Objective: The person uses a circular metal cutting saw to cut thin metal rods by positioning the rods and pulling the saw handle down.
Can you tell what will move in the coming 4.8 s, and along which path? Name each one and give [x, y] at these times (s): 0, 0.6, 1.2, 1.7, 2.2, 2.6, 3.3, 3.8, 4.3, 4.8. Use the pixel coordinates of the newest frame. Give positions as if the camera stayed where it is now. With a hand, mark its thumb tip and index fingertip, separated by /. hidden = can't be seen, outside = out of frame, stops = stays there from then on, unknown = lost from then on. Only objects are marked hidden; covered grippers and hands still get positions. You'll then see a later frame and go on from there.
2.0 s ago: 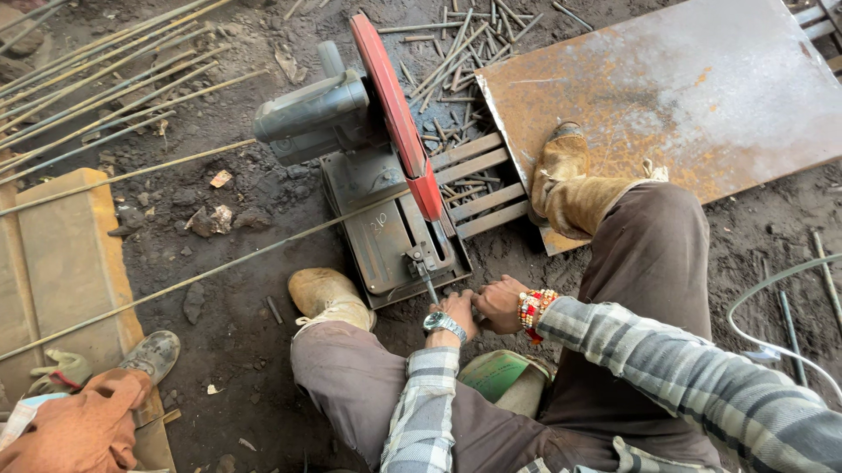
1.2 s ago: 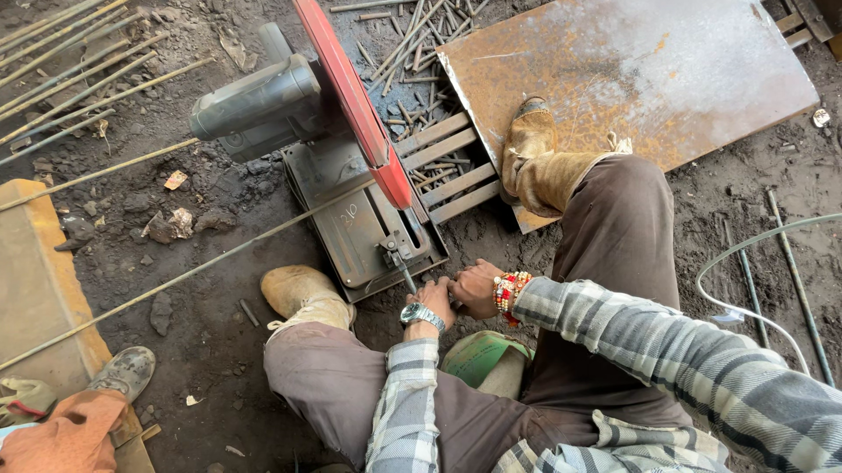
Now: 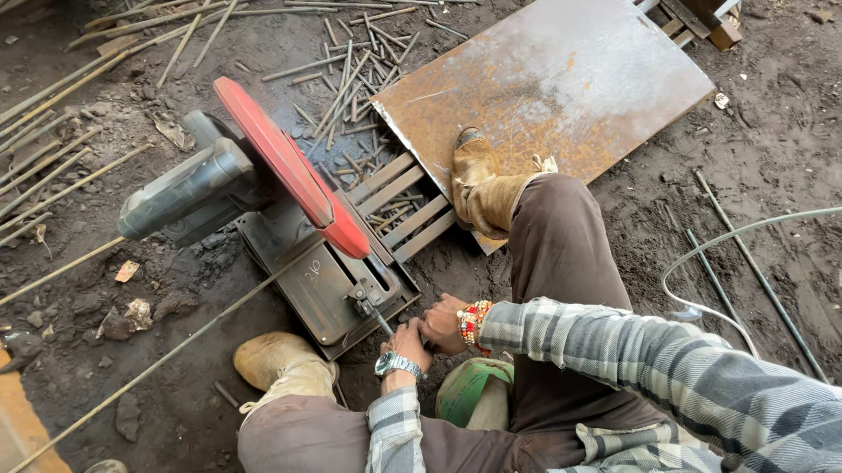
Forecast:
metal vise screw handle: [392, 335] [388, 340] [384, 337] [382, 335] [377, 346] [366, 349] [363, 363] [366, 365] [372, 372] [365, 372]
left hand: [437, 351]/[418, 324] [429, 352]/[420, 326] [445, 333]/[436, 307] [412, 354]/[396, 323] [420, 359]/[400, 329] [402, 363]/[396, 335] [410, 369]/[398, 343] [409, 364]/[400, 339] [415, 357]/[403, 338] [415, 361]/[401, 335]
right hand: [441, 345]/[438, 329] [445, 351]/[436, 332] [407, 354]/[415, 347] [429, 353]/[426, 341] [425, 352]/[423, 339] [424, 350]/[417, 340] [423, 375]/[425, 348] [424, 369]/[431, 339] [432, 351]/[413, 323] [420, 369]/[420, 344]

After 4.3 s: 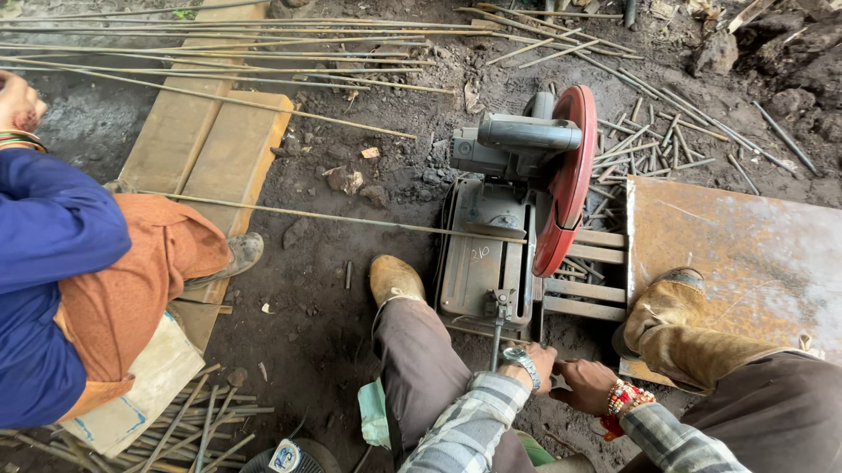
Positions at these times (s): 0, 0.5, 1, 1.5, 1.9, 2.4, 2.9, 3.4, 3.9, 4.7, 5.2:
right hand: [555, 395]/[556, 361] [541, 396]/[555, 378] [544, 393]/[557, 378] [548, 392]/[562, 376] [550, 391]/[563, 378] [548, 392]/[561, 376] [550, 391]/[562, 376] [548, 394]/[564, 381] [547, 392]/[562, 378] [552, 393]/[567, 375] [541, 393]/[551, 383]

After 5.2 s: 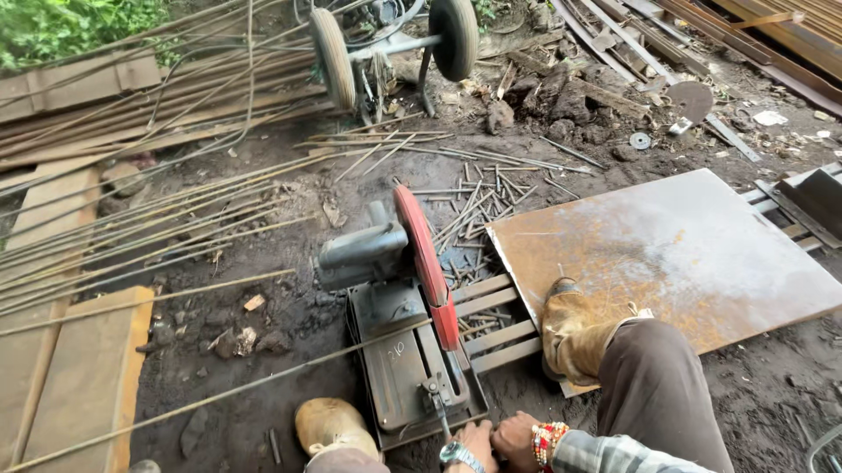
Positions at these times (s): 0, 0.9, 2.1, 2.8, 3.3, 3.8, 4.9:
right hand: [502, 460]/[506, 444] [500, 467]/[505, 449] outside/[511, 452] stops

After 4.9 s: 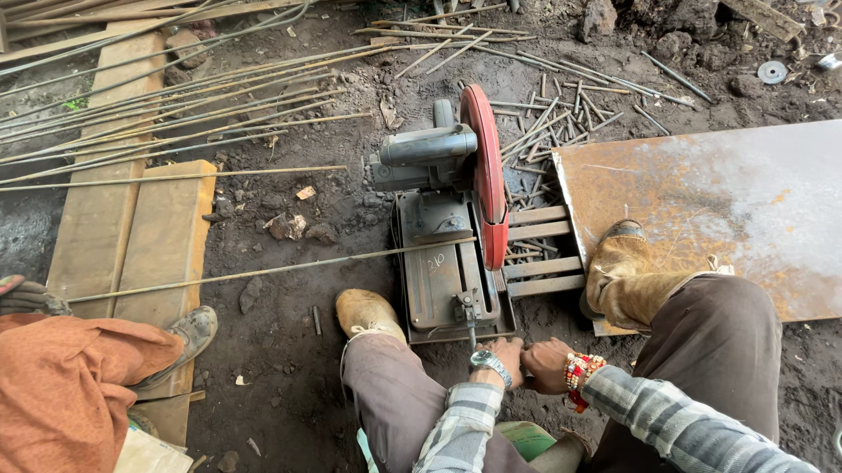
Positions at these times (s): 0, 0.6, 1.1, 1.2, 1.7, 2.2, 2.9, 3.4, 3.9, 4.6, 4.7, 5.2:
metal vise screw handle: [475, 347] [476, 347] [475, 346] [475, 347] [477, 350] [489, 353] [494, 348] hidden hidden [461, 341] [464, 335] [452, 352]
right hand: [525, 383]/[539, 370] [525, 388]/[539, 372] [525, 388]/[539, 372] [525, 387]/[537, 373] [525, 393]/[540, 375] [531, 396]/[531, 382] [521, 390]/[525, 383] unknown

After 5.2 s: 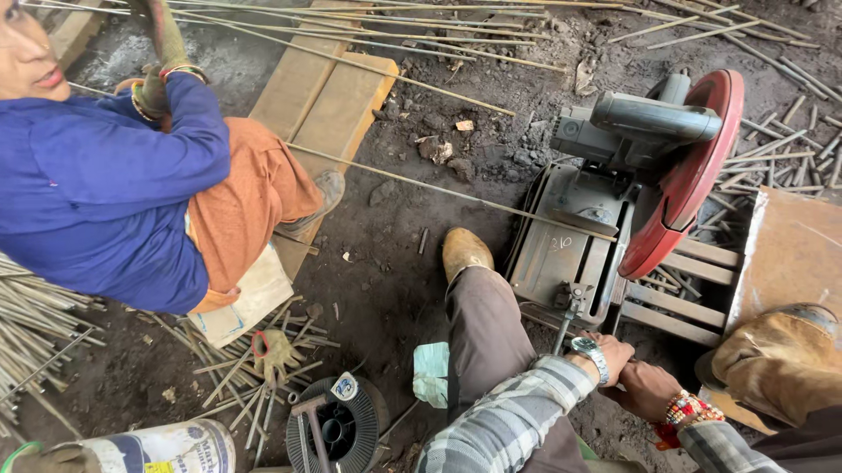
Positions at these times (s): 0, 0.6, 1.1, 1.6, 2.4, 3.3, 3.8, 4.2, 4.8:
metal vise screw handle: [559, 344] [562, 341] [596, 345] [575, 335] [574, 335] [570, 340] [577, 335] stops
left hand: [606, 374]/[617, 359] [610, 369]/[623, 353] [637, 361]/[630, 329] [621, 376]/[615, 344] [612, 382]/[606, 363] [602, 378]/[605, 363] stops
right hand: [604, 392]/[618, 383] [609, 387]/[622, 372] [695, 349]/[706, 286] [674, 363]/[692, 292] [635, 367]/[636, 345] [633, 385]/[630, 345] [627, 381]/[627, 346] stops

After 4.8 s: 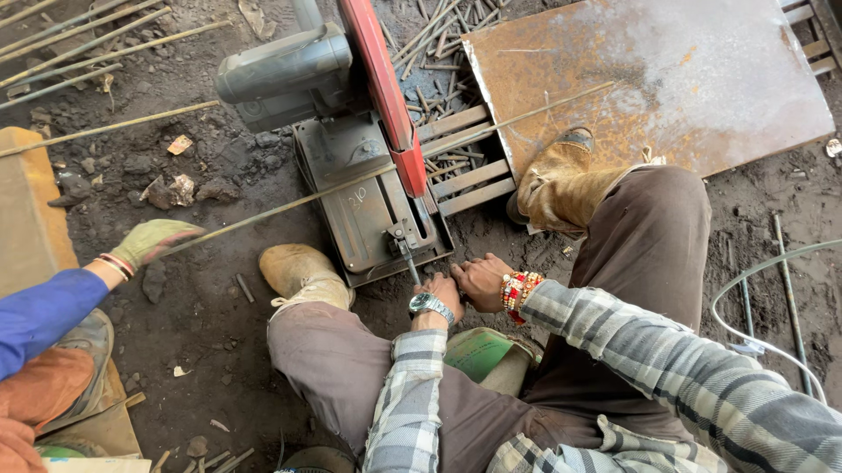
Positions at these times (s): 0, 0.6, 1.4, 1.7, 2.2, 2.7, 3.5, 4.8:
left hand: [459, 305]/[449, 289] [456, 309]/[445, 288] [455, 311]/[440, 275] [456, 310]/[441, 272] [454, 312]/[440, 278] [456, 310]/[443, 274] [451, 312]/[440, 276] [454, 310]/[442, 282]

